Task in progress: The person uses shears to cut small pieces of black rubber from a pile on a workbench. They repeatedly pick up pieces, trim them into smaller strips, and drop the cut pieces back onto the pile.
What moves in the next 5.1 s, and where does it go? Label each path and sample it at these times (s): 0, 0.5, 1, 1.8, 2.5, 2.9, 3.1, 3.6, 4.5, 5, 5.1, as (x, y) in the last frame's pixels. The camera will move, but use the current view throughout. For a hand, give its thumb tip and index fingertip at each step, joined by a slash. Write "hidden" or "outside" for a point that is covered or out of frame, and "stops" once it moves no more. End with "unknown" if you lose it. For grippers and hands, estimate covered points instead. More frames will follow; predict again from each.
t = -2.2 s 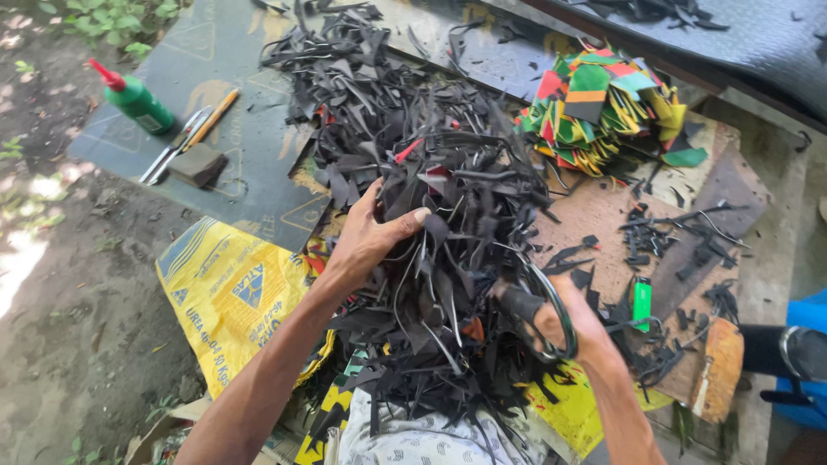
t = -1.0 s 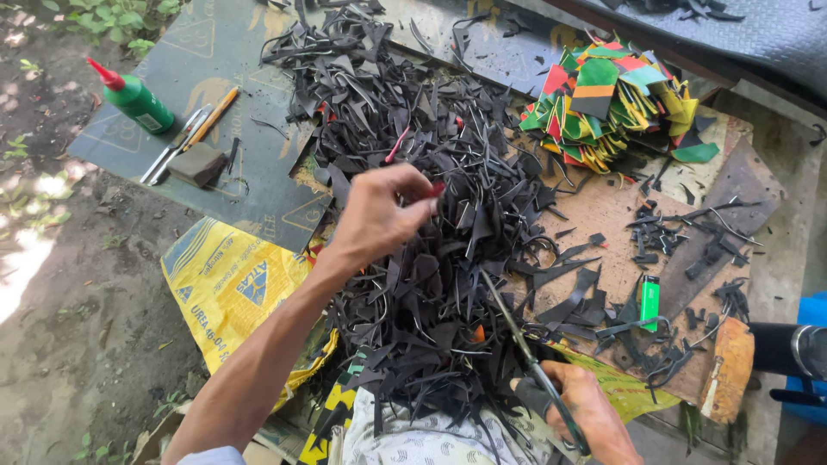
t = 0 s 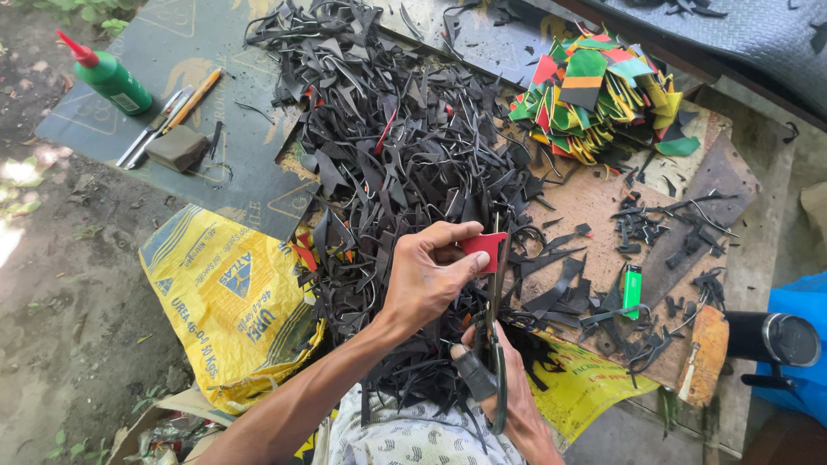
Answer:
large metal shears: (492, 320) (491, 325) (488, 329) (492, 338) (496, 319) (499, 322) (501, 323) (500, 326) (500, 326) (561, 338) (560, 352)
red rubber piece: (483, 251) (483, 257) (484, 265) (484, 240) (499, 235) (503, 238) (506, 238) (507, 242) (510, 253) (495, 311) hidden
left hand: (483, 259)/(481, 230) (485, 265)/(482, 238) (485, 271)/(484, 248) (469, 234)/(463, 223) (493, 245)/(495, 219) (498, 246)/(500, 219) (499, 250)/(502, 222) (499, 255)/(501, 227) (502, 267)/(507, 239) (479, 296)/(495, 297) (529, 131)/(525, 93)
right hand: (455, 349)/(468, 341) (461, 350)/(464, 353) (464, 357)/(460, 350) (465, 353)/(472, 369) (459, 345)/(474, 342) (461, 346)/(477, 342) (468, 341)/(478, 345) (481, 349)/(477, 352) (477, 341)/(475, 349) (537, 355)/(531, 375) (535, 364)/(532, 391)

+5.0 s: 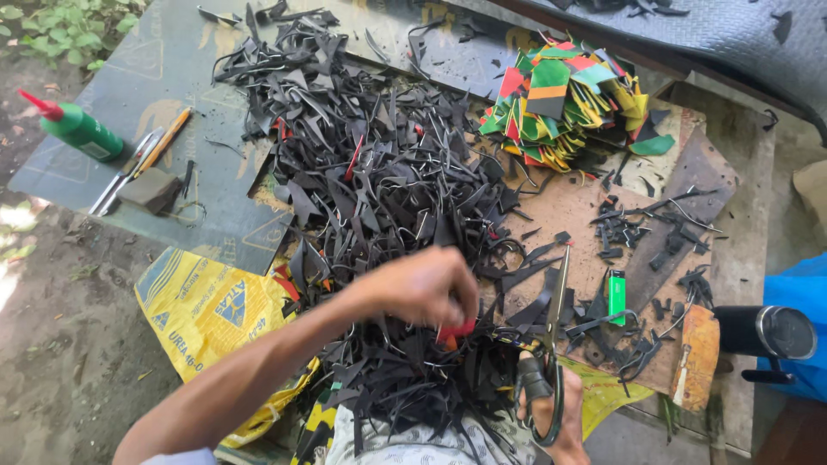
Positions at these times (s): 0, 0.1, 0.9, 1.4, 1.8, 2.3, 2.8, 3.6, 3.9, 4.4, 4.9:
large metal shears: (550, 341) (551, 355) (583, 355) (563, 339) (552, 282) (548, 282) (531, 318) (512, 337) stops
long black rubber strip: (538, 300) (538, 300) (531, 270) (515, 240) (505, 246) (497, 252) (479, 245) (477, 230) (479, 233) (482, 240) (484, 239)
left hand: (457, 309)/(475, 309) (487, 142)/(481, 104) (501, 300)/(500, 278) (511, 269)/(510, 258) (499, 266)/(501, 252) (495, 266)/(500, 247) (479, 252)/(472, 213) (463, 218)/(452, 218) (467, 225)/(457, 223) (470, 229)/(463, 228) (452, 219)/(455, 218)
right hand: (527, 361)/(523, 381) (527, 370)/(526, 398) (558, 367)/(550, 384) (534, 354)/(531, 378) (519, 301)/(510, 312) (508, 310)/(503, 314) (505, 346)/(500, 354) (479, 372)/(474, 365) (481, 365)/(477, 359) (485, 355)/(486, 365) (495, 359)/(496, 369)

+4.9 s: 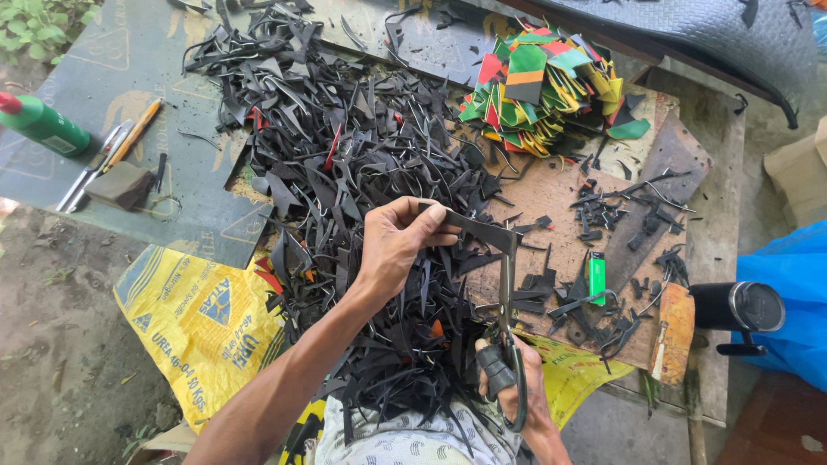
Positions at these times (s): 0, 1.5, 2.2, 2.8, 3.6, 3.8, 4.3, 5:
large metal shears: (505, 323) (495, 323) (512, 318) (526, 332) (516, 323) (507, 324) (493, 327) (482, 315)
long black rubber strip: (472, 227) (483, 252) (478, 227) hidden hidden hidden hidden hidden
left hand: (439, 210)/(442, 209) (471, 247)/(462, 249) (466, 231)/(469, 221) (480, 41)/outside (454, 214)/(448, 215) (454, 214)/(450, 217) (449, 219)/(441, 188) (473, 241)/(469, 210)
right hand: (486, 348)/(487, 358) (464, 353)/(477, 349) (491, 343)/(493, 366) (507, 353)/(513, 380) (492, 350)/(501, 371) (483, 350)/(492, 370) (469, 354)/(476, 369) (448, 346)/(461, 343)

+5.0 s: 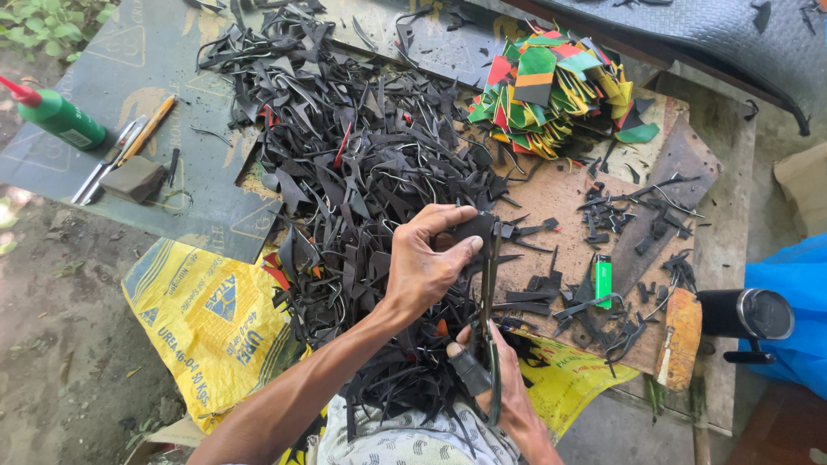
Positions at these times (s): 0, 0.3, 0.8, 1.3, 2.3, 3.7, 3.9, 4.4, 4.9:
large metal shears: (486, 316) (488, 314) (492, 322) (494, 326) (521, 310) (509, 327) (497, 329) (498, 318) (501, 316)
squarish black rubber piece: (476, 232) (477, 233) (482, 240) (485, 246) (494, 260) (473, 240) (486, 240) (496, 248) (498, 251)
left hand: (478, 242)/(475, 211) (482, 245)/(479, 212) (485, 250)/(484, 218) (489, 257)/(487, 226) (499, 278)/(483, 228) (474, 247)/(473, 223) (484, 249)/(483, 223) (492, 256)/(497, 234) (498, 260)/(501, 237)
right hand: (451, 346)/(465, 343) (452, 343)/(468, 338) (470, 343)/(474, 349) (479, 359)/(476, 360) (502, 334)/(488, 338) (476, 355)/(478, 358) (460, 363)/(471, 347) (461, 346)/(475, 332) (467, 339)/(481, 341)

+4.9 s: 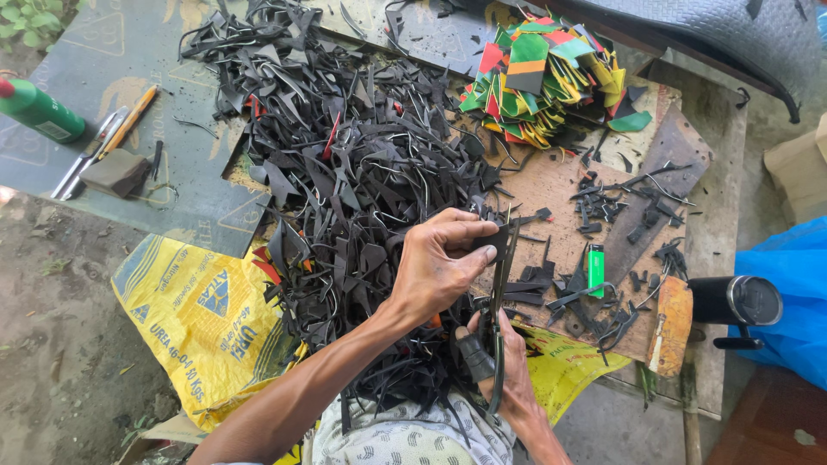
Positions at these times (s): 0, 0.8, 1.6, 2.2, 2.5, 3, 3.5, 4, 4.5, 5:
large metal shears: (495, 307) (495, 315) (481, 325) (485, 310) (487, 311) (486, 315) (485, 323) (520, 323) (530, 326) (529, 312)
squarish black rubber piece: (491, 243) (492, 251) (461, 215) (477, 237) (479, 237) (483, 243) (478, 252) hidden hidden hidden
left hand: (491, 252)/(494, 228) (493, 260)/(498, 236) (467, 221)/(466, 188) (480, 246)/(482, 219) (481, 248)/(481, 217) (485, 251)/(482, 221) (486, 263)/(477, 226) (476, 259)/(499, 238) (473, 244)/(482, 168) (469, 180)/(460, 131)
right hand: (460, 331)/(474, 333) (476, 341)/(475, 350) (450, 355)/(462, 359) (450, 336)/(461, 336) (451, 337)/(466, 337) (459, 338)/(467, 344) (461, 341)/(462, 363) (495, 338)/(501, 365) (505, 342)/(510, 368) (506, 332)/(510, 356)

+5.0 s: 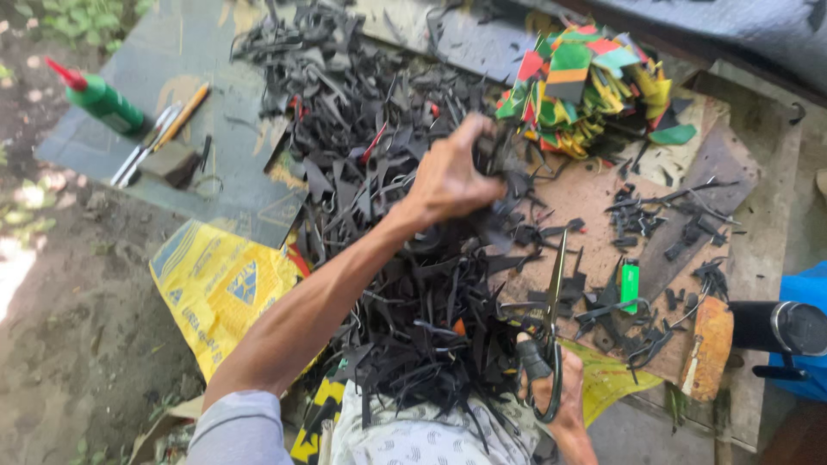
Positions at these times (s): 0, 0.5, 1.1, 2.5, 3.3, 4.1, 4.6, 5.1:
large metal shears: (549, 325) (567, 329) (547, 331) (526, 332) (527, 334) (545, 336) (534, 320) (514, 304)
pile of black rubber scraps: (394, 207) (402, 219) (407, 216) (407, 216) (407, 216) (407, 216) (390, 218) (400, 235)
small black rubber piece: hidden hidden hidden (468, 272) (466, 256) hidden hidden hidden
left hand: (493, 191)/(486, 143) (337, 214)/(304, 179) (369, 210)/(365, 201) (475, 277)/(478, 271) (465, 260)/(463, 229) (467, 94)/(448, 52) (440, 288)/(386, 208) (444, 284)/(414, 216)
right hand: (525, 345)/(528, 370) (547, 348)/(552, 373) (524, 348)/(532, 375) (500, 352)/(509, 378) (499, 359)/(506, 376) (521, 356)/(530, 380) (528, 346)/(524, 353) (501, 331)/(509, 351)

